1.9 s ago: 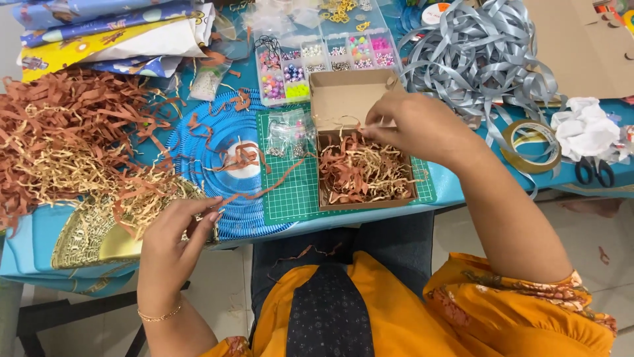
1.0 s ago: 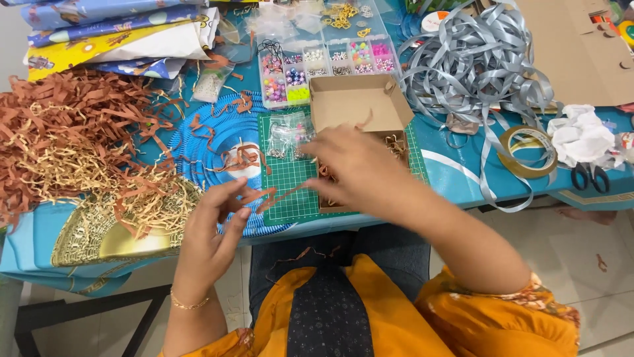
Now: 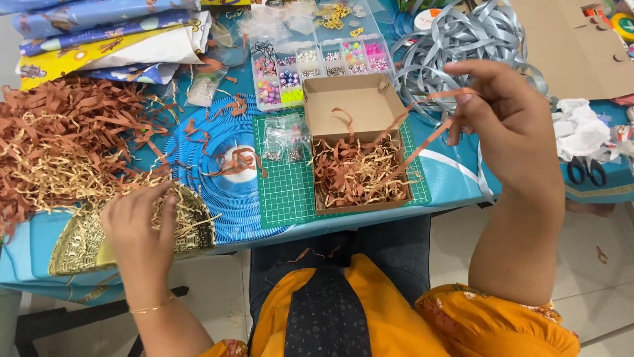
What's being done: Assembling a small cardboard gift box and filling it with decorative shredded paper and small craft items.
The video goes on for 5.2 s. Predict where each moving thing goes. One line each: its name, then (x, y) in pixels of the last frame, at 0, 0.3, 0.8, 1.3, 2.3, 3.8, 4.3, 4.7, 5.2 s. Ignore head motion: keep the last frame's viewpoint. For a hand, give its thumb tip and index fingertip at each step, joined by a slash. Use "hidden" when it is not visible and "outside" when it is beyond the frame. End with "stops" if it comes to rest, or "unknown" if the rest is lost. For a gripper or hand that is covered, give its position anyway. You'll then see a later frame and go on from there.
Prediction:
small cardboard box: (358, 146) (358, 146) (358, 146) (358, 146) (354, 146) (342, 146) (341, 144) (339, 137) (292, 139)
bunch of shredded paper filler: (359, 173) (359, 173) (362, 177) (360, 173) (361, 172) (352, 175) (341, 172) (337, 162) (293, 162)
long rust paper strip: (426, 134) (392, 140) (355, 189) hidden hidden hidden hidden hidden hidden
left hand: (179, 200)/(171, 186) (320, 228)/(317, 194) (351, 203)/(335, 182) (352, 211)/(351, 208) (378, 221)/(353, 201) (352, 186)/(352, 159) (336, 192)/(332, 174) (291, 136)/(284, 133) (249, 140)/(257, 143)
right hand: (461, 94)/(445, 72) (406, 125)/(390, 125) (346, 172)/(335, 168) (378, 134)/(369, 126) (408, 176)/(407, 173) (375, 163)/(375, 154) (352, 164)/(357, 161) (405, 123)/(403, 118) (353, 120)/(345, 114)

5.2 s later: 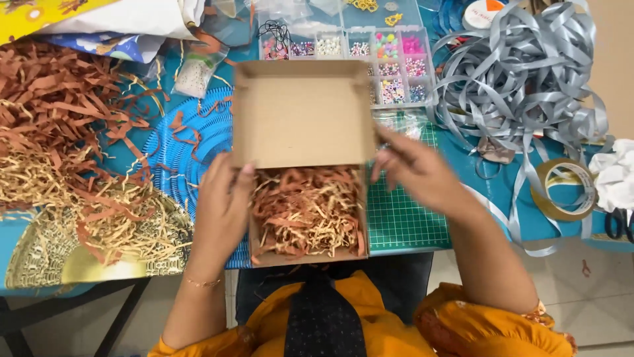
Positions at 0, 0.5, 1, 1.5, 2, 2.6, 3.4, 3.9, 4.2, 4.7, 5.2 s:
small cardboard box: (306, 167) (285, 179) (294, 180) (293, 181) (291, 181) (288, 186) stops
bunch of shredded paper filler: (307, 211) (295, 224) (300, 234) (282, 235) (291, 238) (298, 244) (283, 254) stops
bag of pink and pale large beads: hidden (357, 166) (370, 193) (313, 237) (276, 237) stops
bag of blue beads: hidden hidden hidden hidden hidden (374, 177) (382, 196) (309, 245) (311, 244) stops
bag of gold charms: hidden (408, 145) (408, 145) (408, 145) (408, 145) (408, 145) (408, 145) (408, 145) (408, 145) (409, 148) (397, 180)
left hand: (252, 167)/(261, 164) (226, 198)/(240, 204) (226, 207)/(249, 189) (234, 211)/(245, 199) (226, 214)/(243, 174) (194, 218)/(214, 173) (175, 237)/(198, 197) (204, 275)/(238, 229) (178, 273)/(227, 228) stops
right hand: (384, 152)/(373, 138) (376, 188)/(358, 171) (378, 190)/(376, 171) (317, 238)/(313, 218) (315, 204)/(296, 182) (390, 198)/(387, 186) (387, 191)/(391, 188) (306, 233)/(303, 219) (296, 246)/(306, 245) (417, 169)/(412, 141) (392, 189)/(400, 163)

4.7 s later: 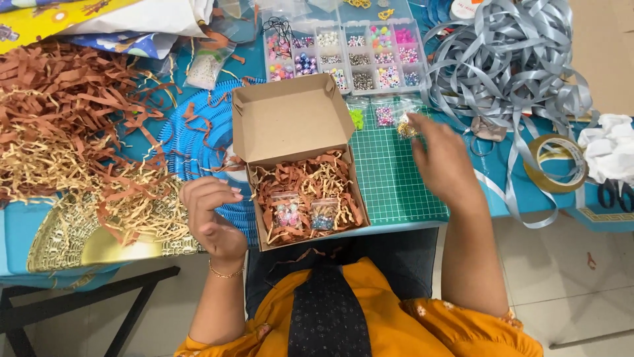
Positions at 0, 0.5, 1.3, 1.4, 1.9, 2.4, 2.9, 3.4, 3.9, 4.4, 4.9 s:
bag of gold charms: (406, 127) (397, 160) (318, 182) (326, 180) stops
bag of white letter beads: hidden (406, 115) (406, 115) (406, 115) (406, 115) (404, 136) (403, 141) (395, 152) (351, 166) (299, 183) (299, 183)
bag of small pink and white beads: (384, 114) (384, 114) (384, 114) (384, 114) (384, 114) (384, 114) (384, 114) (384, 114) (384, 114) (380, 113) (387, 134)
right hand: (415, 145)/(408, 119) (392, 168)/(399, 142) (321, 182)/(307, 165) (325, 172)/(316, 155) (371, 147)/(353, 137) (410, 139)/(404, 129) (405, 142)/(411, 121) (401, 147)/(400, 147) (295, 175)/(298, 176) (383, 113)/(374, 107) (395, 134)/(390, 120)

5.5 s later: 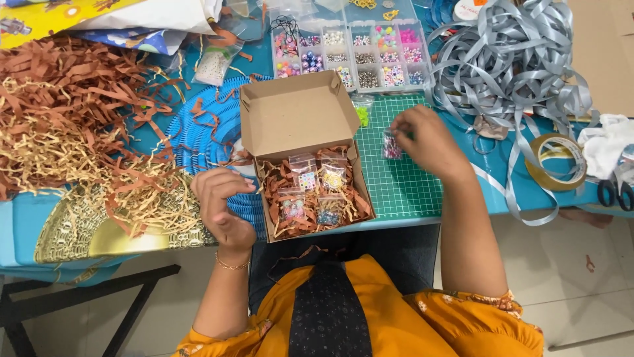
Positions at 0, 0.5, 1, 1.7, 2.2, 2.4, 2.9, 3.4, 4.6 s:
small cardboard box: (306, 155) (306, 155) (306, 155) (306, 155) (306, 155) (306, 155) (305, 155) (301, 157) (290, 154)
bunch of shredded paper filler: (313, 195) (313, 195) (313, 195) (313, 195) (313, 195) (313, 195) (292, 222) (317, 199) (307, 196)
bag of small pink and white beads: (392, 145) (289, 171) (272, 184) (280, 185) stops
bag of neon green beads: (363, 114) (363, 114) (363, 114) (361, 108) (370, 143) (380, 139) (310, 210) (299, 217) (299, 217)
left hand: (214, 225)/(253, 190) (213, 226)/(252, 189) (213, 226)/(252, 188) (220, 187)/(228, 157) (210, 202)/(233, 158) (210, 204)/(232, 158) (239, 171)/(239, 157) (247, 171)/(235, 150) (237, 169)/(226, 150)
right hand: (399, 136)/(396, 128) (304, 158)/(291, 154) (291, 169)/(279, 164) (374, 135)/(360, 121) (374, 149)/(375, 131) (385, 143)/(384, 127) (323, 198)/(309, 179) (376, 147)/(353, 141) (377, 157)/(376, 149)

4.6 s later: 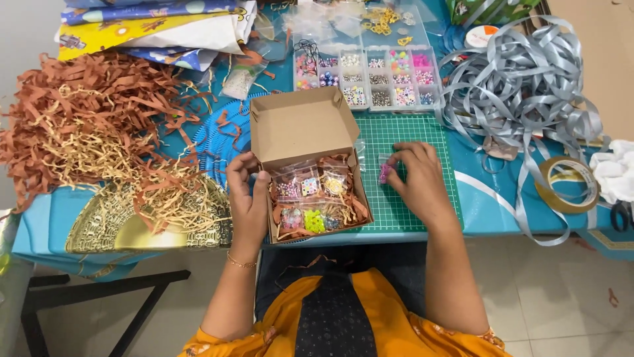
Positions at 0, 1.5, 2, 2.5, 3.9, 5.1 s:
small cardboard box: (308, 164) (297, 163) (304, 163) (306, 164) (277, 164) (276, 165)
bunch of shredded paper filler: (322, 201) (313, 200) (319, 200) (290, 223) (290, 203) (297, 203)
bag of hot pink beads: (386, 172) (303, 183) stops
bag of silver beads: hidden (373, 164) (382, 166) (289, 183) (259, 190) (259, 190)
bag of white pearl beads: hidden hidden hidden hidden (362, 161) (281, 182)
left hand: (259, 174)/(250, 156) (253, 178)/(235, 161) (258, 174)/(247, 158) (259, 172)/(244, 156) (221, 176)/(214, 162) (224, 176)/(203, 160)
right hand: (390, 172)/(389, 163) (385, 176)/(375, 165) (388, 170)/(387, 166) (308, 173)/(299, 159) (371, 153)/(368, 144) (341, 146)/(342, 141)

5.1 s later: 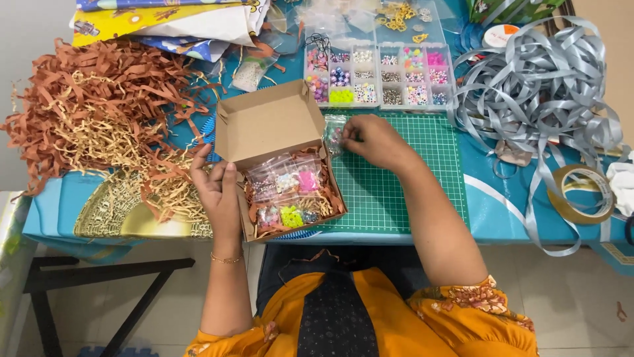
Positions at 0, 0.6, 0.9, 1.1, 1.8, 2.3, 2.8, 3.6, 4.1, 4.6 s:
small cardboard box: (278, 160) (278, 159) (277, 158) (280, 159) (269, 159) (277, 159) (284, 161) (261, 162) (267, 159) (271, 161)
bunch of shredded paper filler: (295, 198) (296, 200) (281, 205) (293, 201) (288, 200) (291, 197) (303, 200) (281, 199) (286, 197) (289, 200)
bag of bronze metal beads: (335, 137) (289, 161) (301, 193) (308, 190) stops
bag of multicolored pastel beads: hidden hidden (329, 126) (329, 126) (345, 147) (337, 117) (312, 172) (297, 170) stops
clear bag with black cord: hidden hidden hidden hidden (321, 127) hidden hidden (331, 137) (336, 120) (279, 180)
left hand: (226, 169)/(206, 152) (228, 171)/(217, 155) (229, 167)/(213, 149) (231, 170)/(215, 151) (222, 173)/(205, 156) (229, 164)/(214, 143) (232, 175)/(217, 147) (211, 169)/(187, 147) (212, 165)/(196, 138) (219, 166)/(198, 139)
right hand: (344, 144)/(346, 138) (302, 155)/(289, 142) (308, 191)/(298, 185) (319, 167)/(306, 165) (353, 139)/(344, 127) (348, 118)/(343, 117) (320, 162)/(311, 153) (352, 135)/(345, 137) (339, 130)/(335, 122) (302, 140)/(285, 113)

